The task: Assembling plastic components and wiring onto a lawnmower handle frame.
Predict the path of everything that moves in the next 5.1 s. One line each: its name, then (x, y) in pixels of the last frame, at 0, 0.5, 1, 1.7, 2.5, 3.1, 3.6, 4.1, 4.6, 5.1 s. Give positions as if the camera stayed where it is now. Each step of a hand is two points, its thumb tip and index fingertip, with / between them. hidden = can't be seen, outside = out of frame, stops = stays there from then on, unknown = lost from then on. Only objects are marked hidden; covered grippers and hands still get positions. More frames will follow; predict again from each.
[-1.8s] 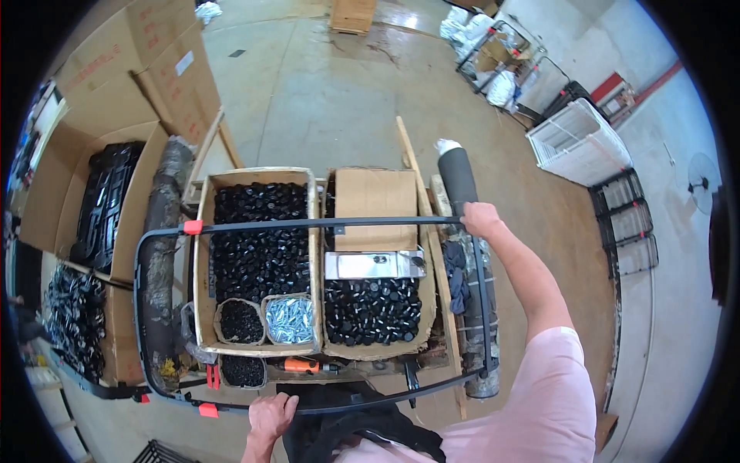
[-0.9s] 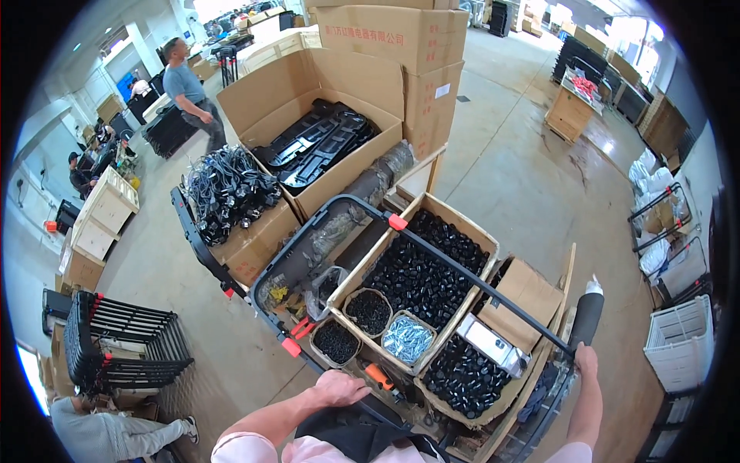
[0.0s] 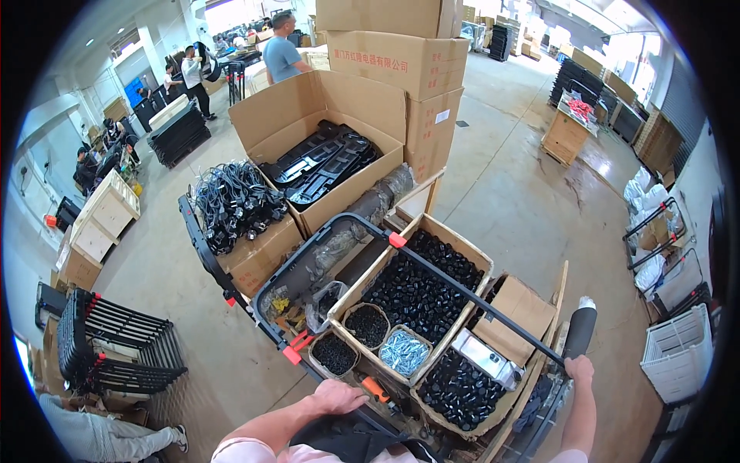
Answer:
black metal handle frame with red clips: (457, 285) (453, 285) (457, 284) (458, 276) (456, 272) (456, 271) (466, 278) (482, 287) stops
black power cord with colored wire ends: hidden hidden hidden hidden hidden hidden hidden (230, 194) (222, 189) (195, 154)
left hand: (366, 400)/(354, 400) (365, 400)/(354, 399) (366, 400)/(355, 399) (365, 399)/(357, 396) (289, 424)/(288, 432) (277, 402)/(277, 406) (219, 263)/(220, 265) (229, 193)/(224, 195) (223, 180)/(224, 187) (195, 142)/(201, 149)
right hand: (571, 357)/(575, 367) (572, 354)/(575, 363) (569, 355)/(575, 361) (571, 354)/(575, 363) (571, 354)/(575, 360) (568, 354)/(573, 358) (562, 365)/(569, 369) (468, 434)/(483, 435) (443, 424)/(449, 429) (433, 442)/(440, 446)

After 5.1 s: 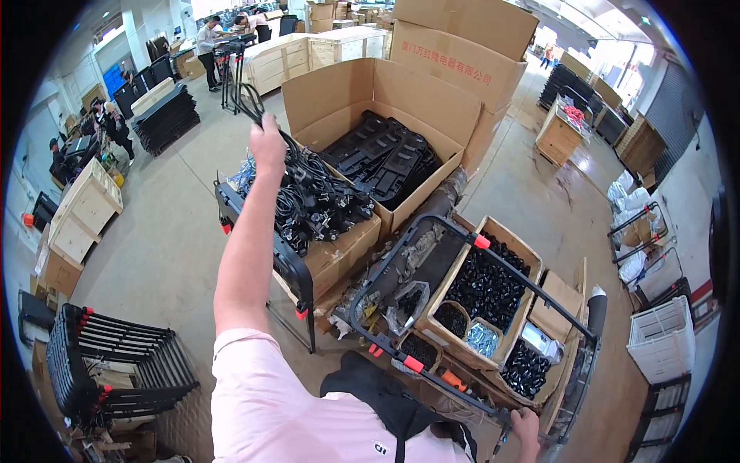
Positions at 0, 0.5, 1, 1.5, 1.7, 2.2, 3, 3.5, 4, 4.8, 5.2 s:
black power cord with colored wire ends: (266, 130) (361, 139) (493, 325) (504, 378) (503, 397) (528, 400) (444, 423) (426, 400) (367, 385) (361, 383) (360, 382)
left hand: (268, 115)/(274, 126) (370, 153)/(373, 160) (483, 342)/(478, 348) (485, 390)/(471, 402) (463, 411)/(457, 406) (517, 372)/(528, 341) (448, 389)/(453, 389) (425, 379)/(422, 381) (360, 362)/(366, 368) (366, 355)/(366, 368) (367, 354)/(366, 367)
right hand: (515, 414)/(516, 417) (510, 382)/(510, 383) (538, 310)/(520, 312) (596, 328)/(587, 332) (588, 340)/(575, 350) (525, 409)/(504, 424) (442, 436)/(439, 441) (422, 407)/(419, 426) (366, 392)/(368, 411) (358, 387)/(356, 403) (355, 386)/(353, 402)

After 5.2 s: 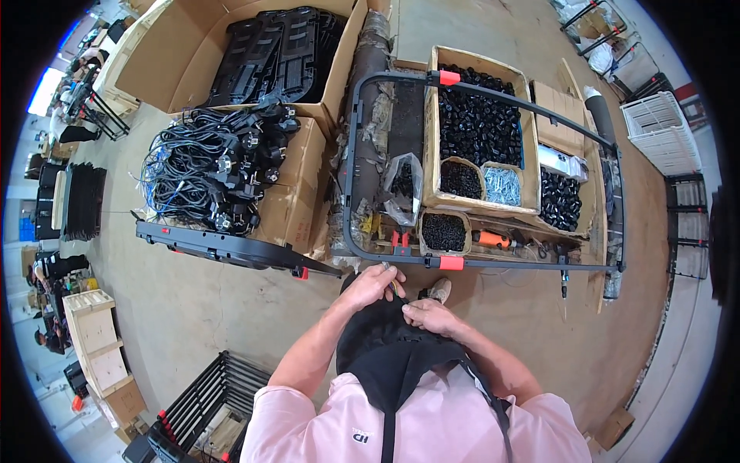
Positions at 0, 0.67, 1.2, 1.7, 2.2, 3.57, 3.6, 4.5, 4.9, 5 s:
black power cord with colored wire ends: (405, 301) (398, 296) (394, 294) (394, 295) (401, 284) (374, 289) (373, 290) (382, 266) (386, 252) (389, 251)
left hand: (393, 268)/(401, 281) (386, 269)/(388, 272) (387, 268)/(389, 274) (388, 267)/(391, 275) (383, 270)/(383, 264) (374, 310)/(382, 317) (373, 309)/(382, 316) (377, 283)/(383, 286) (384, 264)/(393, 268) (383, 264)/(393, 269)
right hand: (403, 307)/(410, 324) (398, 301)/(403, 317) (396, 302)/(400, 319) (394, 302)/(398, 318) (399, 291)/(396, 306) (380, 238)/(384, 244) (380, 236)/(384, 243) (386, 179)/(383, 190) (381, 159)/(377, 169) (385, 159)/(381, 168)

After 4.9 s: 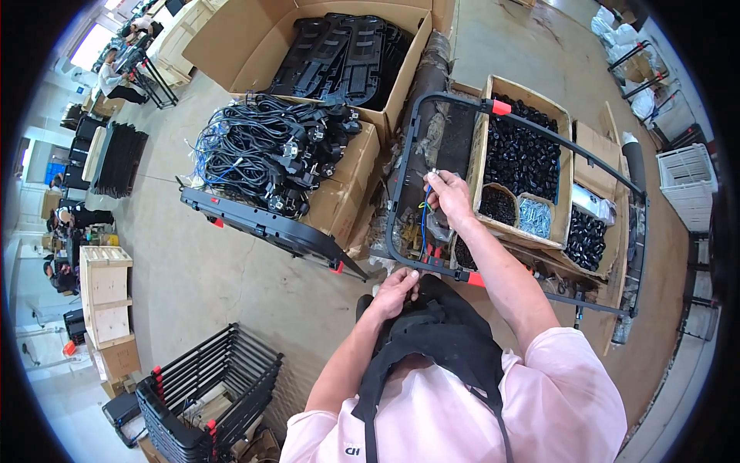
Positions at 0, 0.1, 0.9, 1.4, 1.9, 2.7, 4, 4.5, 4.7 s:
left hand: (417, 272)/(424, 277) (416, 271)/(424, 278) (398, 280)/(406, 287) (405, 280)/(403, 277) (415, 275)/(412, 281) (417, 271)/(419, 275) (417, 273)/(422, 278) (417, 270)/(422, 274) (418, 268)/(423, 272)
right hand: (432, 174)/(426, 182) (435, 174)/(430, 182) (435, 165)/(430, 174) (419, 151)/(415, 161) (418, 155)/(418, 164) (412, 154)/(412, 162) (437, 195)/(438, 196) (449, 188)/(450, 188) (450, 189)/(454, 185)

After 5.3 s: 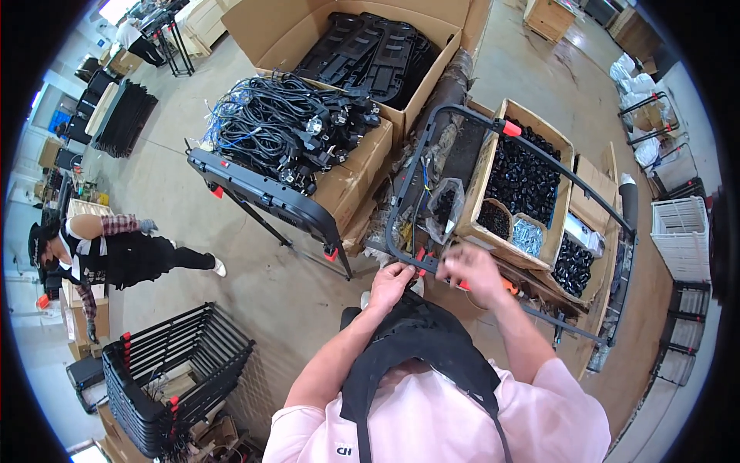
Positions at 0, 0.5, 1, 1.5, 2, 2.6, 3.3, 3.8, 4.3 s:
red-handled pliers: (424, 256) (424, 256) (424, 256) hidden hidden hidden hidden (425, 262) (409, 287)
small black plastic cord clip: (446, 253) (414, 276) (414, 277) (411, 275) (407, 273) (405, 274) (405, 271) (405, 276) hidden
left hand: (412, 268)/(416, 274) (409, 268)/(407, 271) (411, 272)/(411, 276) (408, 278)/(409, 279) (404, 280)/(408, 271) (404, 279)/(408, 276) (404, 279)/(405, 283) (403, 284)/(403, 283) (397, 283)/(400, 284)
right hand: (447, 263)/(445, 257) (418, 273)/(414, 271) (419, 278)/(412, 272) (417, 275)/(411, 270) (416, 275)/(410, 268) (412, 277)/(409, 271) (411, 276)/(411, 272) (420, 278)/(433, 268) (410, 294)/(407, 299)

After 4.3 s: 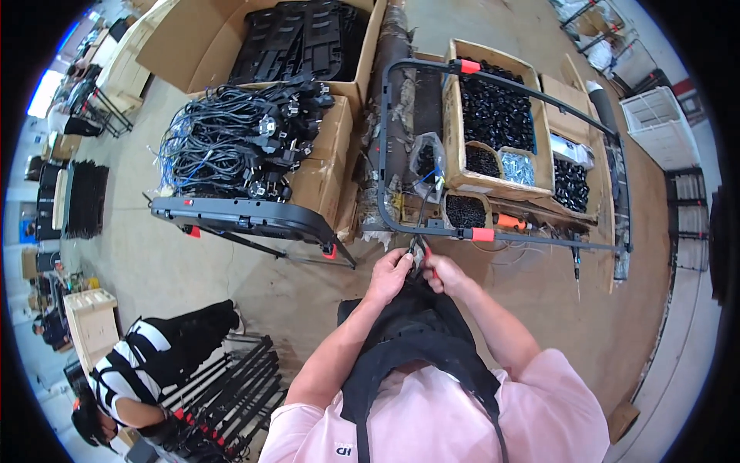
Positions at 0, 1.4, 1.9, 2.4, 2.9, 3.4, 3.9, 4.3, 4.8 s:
black metal handle frame with red clips: (534, 94) (534, 94) (555, 101) (551, 98) (543, 91) (522, 81) (535, 88) (541, 91) (523, 84)
black power cord with colored wire ends: (415, 241) (409, 229) (411, 214) (427, 199) (427, 189) (429, 189) (427, 188) (428, 193) (419, 196)
red-handled pliers: (423, 255) (432, 273) (434, 272) (426, 268) (425, 255) (426, 260) (443, 257) (436, 226) (438, 221)
left hand: (411, 255)/(414, 255) (412, 249)/(414, 246) (407, 216)/(398, 220) (431, 203)/(415, 204) (434, 193)/(420, 195) (433, 193)/(419, 195) (431, 192)/(415, 197) (428, 196)/(414, 202) (425, 196)/(411, 204)
right hand: (426, 261)/(425, 267) (441, 295)/(449, 254) (437, 296)/(445, 252) (421, 287)/(432, 249) (412, 275)/(427, 243) (417, 280)/(422, 246) (436, 272)/(439, 267) (418, 234)/(422, 236) (410, 239)/(404, 244)

